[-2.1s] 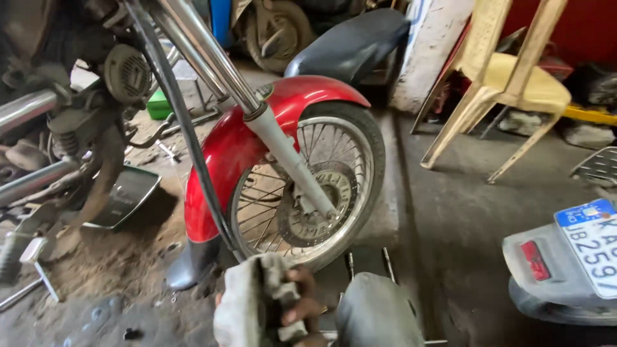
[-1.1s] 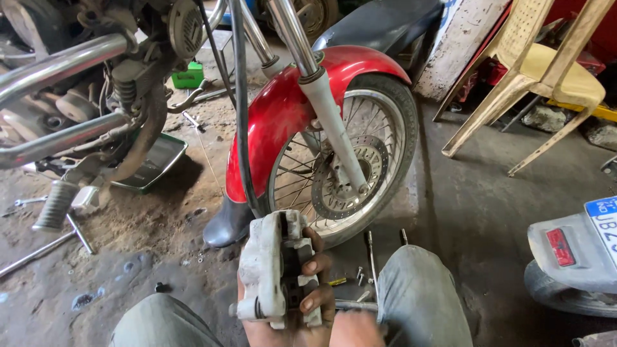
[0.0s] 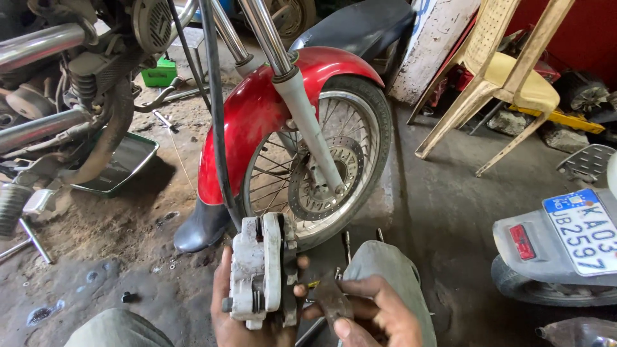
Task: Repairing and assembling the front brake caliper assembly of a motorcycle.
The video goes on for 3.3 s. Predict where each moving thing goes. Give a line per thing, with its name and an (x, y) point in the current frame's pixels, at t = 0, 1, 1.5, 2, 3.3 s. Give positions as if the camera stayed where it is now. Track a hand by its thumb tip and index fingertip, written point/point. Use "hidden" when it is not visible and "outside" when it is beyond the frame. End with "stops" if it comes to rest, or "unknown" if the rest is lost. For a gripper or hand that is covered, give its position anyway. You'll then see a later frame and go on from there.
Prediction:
silver brake caliper body: (249, 270) (246, 249) (236, 249) (252, 245) (250, 245)
silver caliper mounting bracket: (273, 260) (264, 231) (253, 230) (273, 226) (276, 225)
dark metal brake pad: (331, 299) (275, 307) (268, 308) (257, 317) (256, 322)
left hand: (223, 247)/(274, 226) (220, 242)/(267, 219) (207, 244)/(246, 214) (218, 244)/(256, 216) (213, 245)/(255, 215)
right hand: (336, 317)/(340, 285) (279, 321)/(288, 278) (292, 321)/(282, 326) unknown

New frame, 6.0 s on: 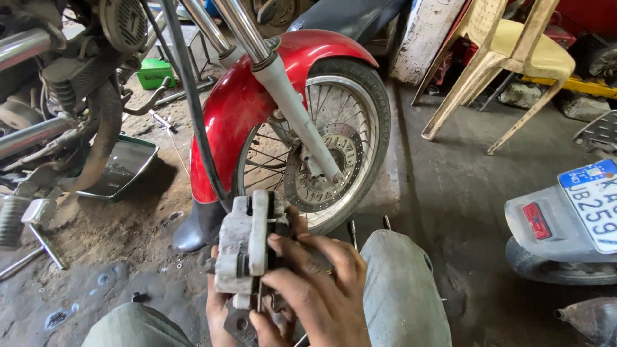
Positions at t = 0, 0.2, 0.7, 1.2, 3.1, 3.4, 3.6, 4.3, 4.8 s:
silver brake caliper body: (236, 251) (241, 251) (258, 254) (267, 249) hidden (200, 316) (181, 293) (173, 311) (180, 332)
silver caliper mounting bracket: (259, 233) (266, 235) (291, 234) (290, 230) outside (211, 331) (146, 326) (192, 338) (268, 341)
dark metal brake pad: (241, 326) (245, 327) (256, 321) (250, 303) hidden hidden hidden hidden hidden
dark metal brake pad: (262, 291) (266, 289) (288, 285) (275, 311) hidden hidden hidden hidden hidden
left hand: (209, 283)/(246, 260) (211, 258)/(247, 237) (218, 257)/(260, 240) (229, 257)/(239, 232) unknown
right hand: (251, 309)/(267, 275) (258, 305)/(272, 277) (279, 300)/(299, 278) (250, 327)/(277, 294) (160, 321)/(178, 308) (194, 301)/(209, 289) (141, 333)/(150, 282) (184, 340)/(183, 289) (231, 344)/(255, 309)

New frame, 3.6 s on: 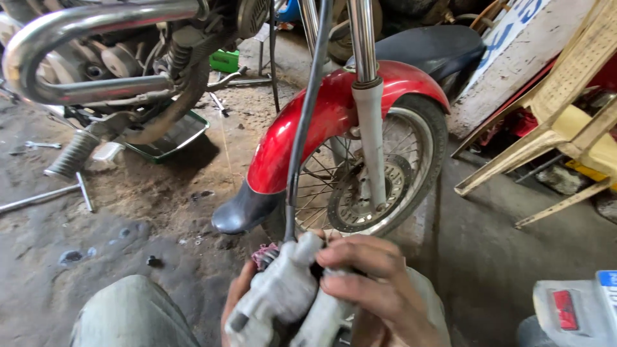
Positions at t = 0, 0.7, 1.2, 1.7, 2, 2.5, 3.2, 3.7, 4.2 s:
silver brake caliper body: (280, 289) (268, 304) (294, 327) (319, 337) (333, 335) (312, 326) (309, 328) (238, 276) (296, 305)
silver caliper mounting bracket: (323, 318) (336, 338) outside outside (374, 329) (354, 329) (354, 339) (399, 330) (390, 333)
left hand: (254, 270)/(308, 240) (238, 261)/(287, 218) (241, 275)/(283, 253) outside/(281, 280) outside/(291, 284) (274, 308)/(294, 254) (324, 335)/(321, 283) (274, 272)/(279, 257) (261, 277)/(293, 236)
right hand: (317, 323)/(327, 280) (323, 337)/(335, 292) outside/(343, 323) outside outside (365, 320)/(370, 290) (345, 321)/(354, 289) (394, 331)/(395, 295) (393, 326)/(389, 302)

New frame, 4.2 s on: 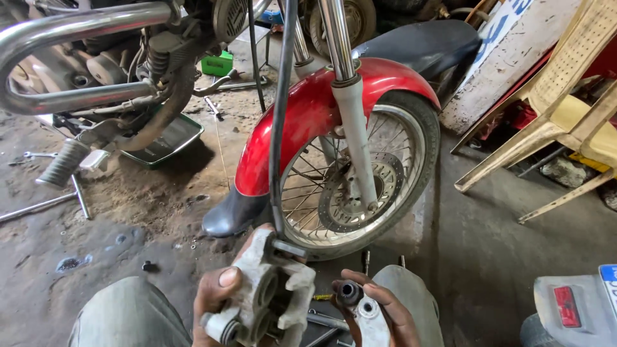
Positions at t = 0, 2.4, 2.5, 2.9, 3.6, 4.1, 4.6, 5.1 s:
silver brake caliper body: (262, 294) (254, 292) (254, 292) (243, 290) (269, 289) (262, 277) (257, 274) (244, 263)
silver caliper mounting bracket: (368, 318) hidden hidden hidden hidden outside stops
pink cotton waste rag: hidden hidden hidden (266, 280) (309, 264) (340, 262) (318, 303) (297, 314)
left hand: (222, 268)/(262, 228) (230, 315)/(250, 253) (231, 315)/(251, 251) (246, 315)/(259, 248) (265, 322)/(269, 248) (231, 289)/(256, 233) (222, 278)/(246, 227) (212, 262)/(233, 218)

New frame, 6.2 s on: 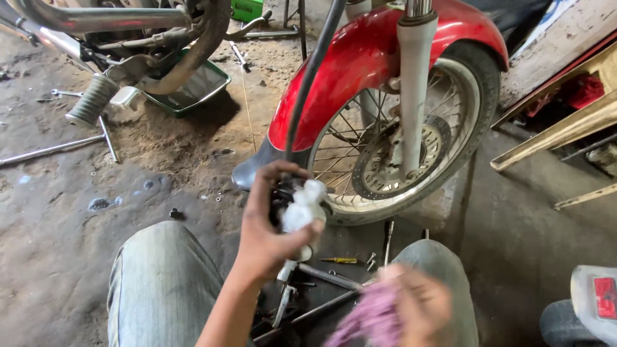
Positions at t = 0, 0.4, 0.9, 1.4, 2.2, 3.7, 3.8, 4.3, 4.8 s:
silver brake caliper body: (303, 212) (302, 187) (297, 182) stops
silver caliper mounting bracket: (283, 304) (283, 304) (283, 304) (282, 305) (287, 230) (307, 239) (299, 241) (289, 236) (292, 238)
pink cotton waste rag: (371, 316) (394, 267) (399, 270) (414, 241) (318, 253) (304, 291) (294, 291) (351, 259) (287, 273)
left hand: (308, 220)/(291, 166) (323, 201)/(285, 142) (283, 203)/(261, 181) (276, 308)/(270, 305) (286, 233)/(298, 226) (298, 244)/(314, 243) (289, 232)/(306, 241) (270, 208)/(286, 221) (270, 220)/(295, 238)
right hand: (385, 280)/(382, 271) (410, 253)/(411, 241) (425, 249)/(420, 245) (412, 244)/(416, 222) (332, 271)/(335, 241) (296, 292)/(288, 284) (291, 298)/(283, 287) (349, 243)/(349, 234) (296, 287)/(294, 264)

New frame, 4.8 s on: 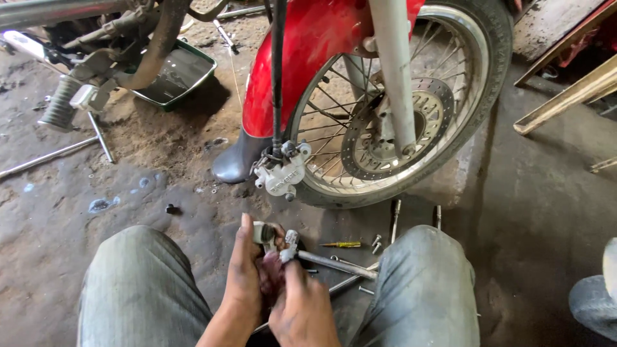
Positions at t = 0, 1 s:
pink cotton waste rag: (273, 273) (307, 236)
left hand: (248, 220)/(277, 237) (285, 233)/(314, 240)
right hand: (283, 287)/(281, 263) (317, 244)/(312, 230)

